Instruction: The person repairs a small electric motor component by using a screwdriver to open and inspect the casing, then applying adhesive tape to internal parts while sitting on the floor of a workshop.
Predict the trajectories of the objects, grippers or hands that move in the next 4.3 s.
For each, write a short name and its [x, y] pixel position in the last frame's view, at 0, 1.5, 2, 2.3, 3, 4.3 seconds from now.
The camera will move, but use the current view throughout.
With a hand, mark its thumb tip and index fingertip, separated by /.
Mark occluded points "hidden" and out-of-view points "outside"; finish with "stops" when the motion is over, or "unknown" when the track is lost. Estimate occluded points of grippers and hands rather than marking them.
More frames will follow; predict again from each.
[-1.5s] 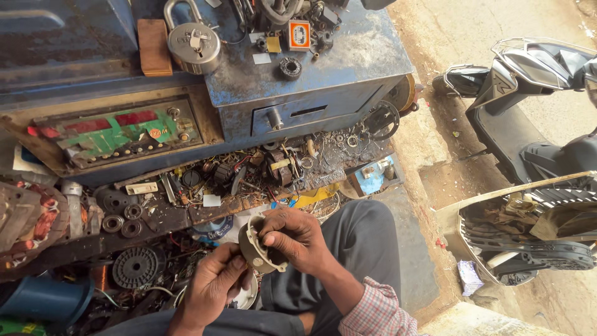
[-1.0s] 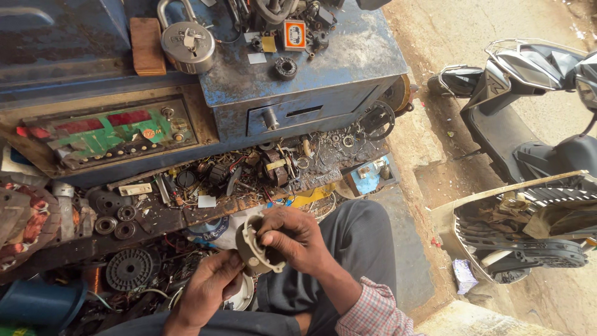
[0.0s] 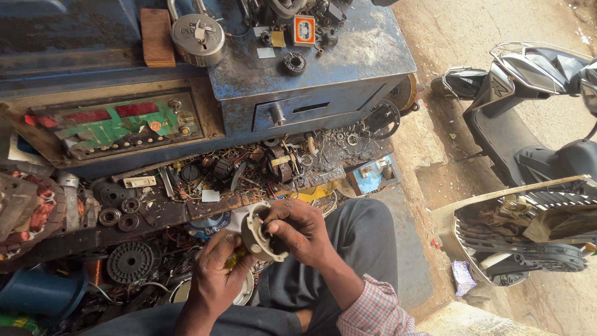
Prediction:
round brass-coloured motor end cover: [261, 233] [263, 221] [247, 227] [242, 235] [248, 244] [239, 235]
left hand: [253, 252]/[245, 241] [244, 244]/[245, 238] [248, 253]/[235, 210] [224, 256]/[232, 217] [242, 268]/[242, 215] [264, 251]/[213, 217]
right hand: [271, 227]/[270, 225] [275, 213]/[273, 211] [255, 233]/[256, 224] [250, 243]/[250, 226] [256, 250]/[254, 236] [246, 261]/[238, 231]

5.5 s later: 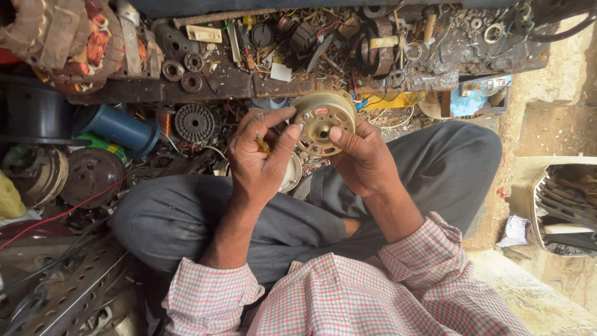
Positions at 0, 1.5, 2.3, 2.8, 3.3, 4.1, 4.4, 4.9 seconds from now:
round brass-coloured motor end cover: [324, 125] [343, 116] [316, 134] [307, 137] [325, 123] [338, 107] stops
yellow-handled screwdriver: [264, 147] [282, 138] [270, 134] [268, 129] [280, 126] [287, 126] [275, 129] [256, 150]
left hand: [295, 129]/[289, 111] [295, 137]/[287, 124] [283, 137]/[267, 124] [290, 137]/[279, 123] [294, 134]/[287, 125] [286, 137]/[278, 105] [277, 142]/[276, 112] [292, 175]/[272, 121]
right hand: [338, 129]/[322, 111] [335, 133]/[345, 109] [321, 143]/[313, 113] [316, 146]/[309, 123] [329, 132]/[330, 103] [356, 122]/[338, 86] stops

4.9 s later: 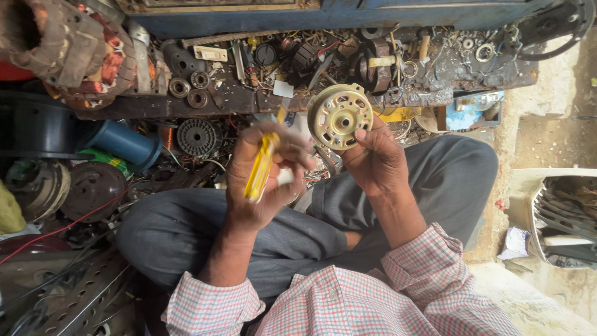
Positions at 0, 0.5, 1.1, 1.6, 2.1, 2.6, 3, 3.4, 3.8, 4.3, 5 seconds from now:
round brass-coloured motor end cover: [340, 118] [339, 116] [334, 121] [330, 129] [318, 138] [314, 139] [328, 130] [329, 127] stops
yellow-handled screwdriver: [264, 161] [289, 189] [283, 181] [274, 181] [270, 176] [277, 178] [249, 174] [274, 178] [278, 182] stops
left hand: [300, 185]/[279, 131] [316, 171]/[312, 159] [306, 163]/[301, 156] [297, 155]/[292, 151] [298, 153]/[291, 145] [305, 157]/[297, 149] [280, 154]/[277, 150] [302, 157]/[297, 155] [306, 161]/[300, 158] stops
right hand: [360, 133]/[345, 99] [356, 132]/[343, 101] [349, 139]/[344, 108] [342, 141]/[339, 113] [329, 151]/[326, 122] [322, 156]/[324, 131] [342, 137]/[332, 115] [348, 134]/[336, 112] stops

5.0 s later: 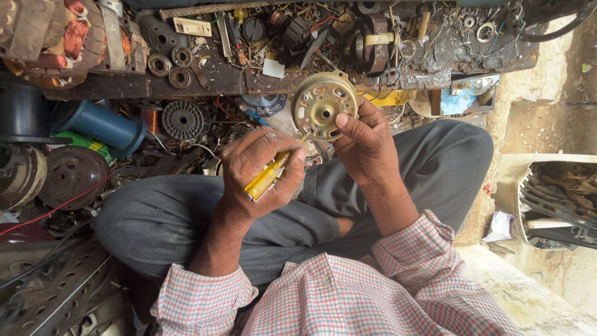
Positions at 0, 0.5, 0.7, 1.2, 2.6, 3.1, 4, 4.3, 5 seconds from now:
round brass-coloured motor end cover: [325, 107] [317, 114] [316, 115] [306, 128] [329, 107] [328, 107] [328, 107] [327, 109] [317, 118]
yellow-handled screwdriver: [271, 173] [253, 161] [245, 164] [249, 163] [258, 169] [259, 170] [261, 169] [274, 175] [252, 167]
left hand: [299, 149]/[294, 147] [280, 135]/[274, 134] [275, 136]/[270, 133] [280, 139]/[273, 133] [291, 146]/[285, 145] [292, 145]/[287, 144] [295, 146]/[289, 145] [304, 151]/[297, 149] [283, 140]/[274, 133]
right hand: [342, 118]/[335, 95] [333, 125]/[328, 100] [332, 127]/[326, 103] [320, 140]/[318, 120] [348, 116]/[335, 90] [346, 117]/[336, 90] [346, 117]/[335, 90] [345, 118]/[337, 95] [332, 129]/[328, 106]

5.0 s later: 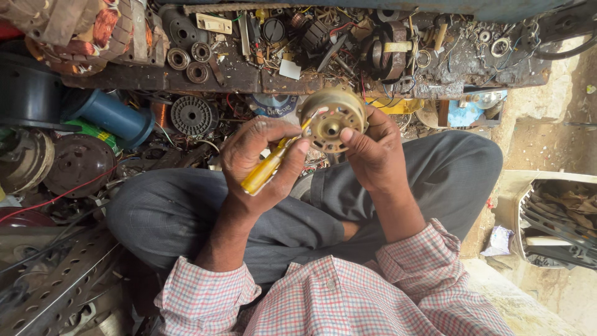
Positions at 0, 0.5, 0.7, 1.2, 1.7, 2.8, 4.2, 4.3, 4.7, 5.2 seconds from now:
round brass-coloured motor end cover: [333, 120] [326, 125] [323, 125] [324, 125] [318, 128] [331, 114] [311, 129] [311, 128] [307, 127] [313, 125]
yellow-handled screwdriver: [270, 164] [274, 164] [286, 169] [273, 164] [281, 167] [252, 141] [273, 145] stops
left hand: [301, 139]/[293, 132] [300, 137]/[295, 133] [309, 142]/[302, 138] [307, 143]/[299, 131] [313, 152]/[307, 144] [254, 135]/[264, 126] [304, 153]/[301, 114] [303, 152]/[303, 116] [294, 146]/[296, 114] [302, 149]/[301, 114]
right hand: [347, 132]/[344, 108] [333, 138]/[336, 113] [331, 138]/[334, 113] [346, 131]/[335, 111] [339, 145]/[332, 117] [343, 123]/[341, 100] [318, 139]/[318, 124] [320, 137]/[320, 124] [318, 137]/[317, 128] [323, 133]/[319, 125]

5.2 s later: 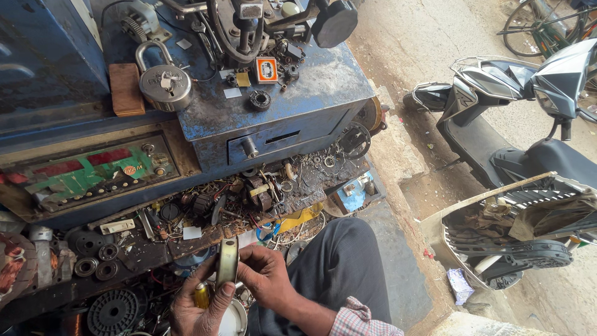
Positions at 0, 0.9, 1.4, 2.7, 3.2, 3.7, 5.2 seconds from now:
round brass-coloured motor end cover: [228, 263] [234, 267] [240, 272] [220, 273] [220, 271] [222, 272] [214, 276]
yellow-handled screwdriver: [201, 295] [204, 298] [219, 301] [230, 304] [234, 302] [238, 302] [225, 306]
left hand: [227, 286]/[219, 259] [238, 292]/[217, 261] [259, 294]/[203, 263] [244, 293]/[196, 263] [241, 294]/[202, 261] [234, 294]/[207, 261] [213, 306]/[200, 265]
right hand: [233, 266]/[230, 261] [241, 269]/[237, 264] [261, 270]/[243, 254] [255, 262]/[258, 254] [234, 281]/[236, 272] [233, 282]/[231, 271] [221, 283]/[226, 275]

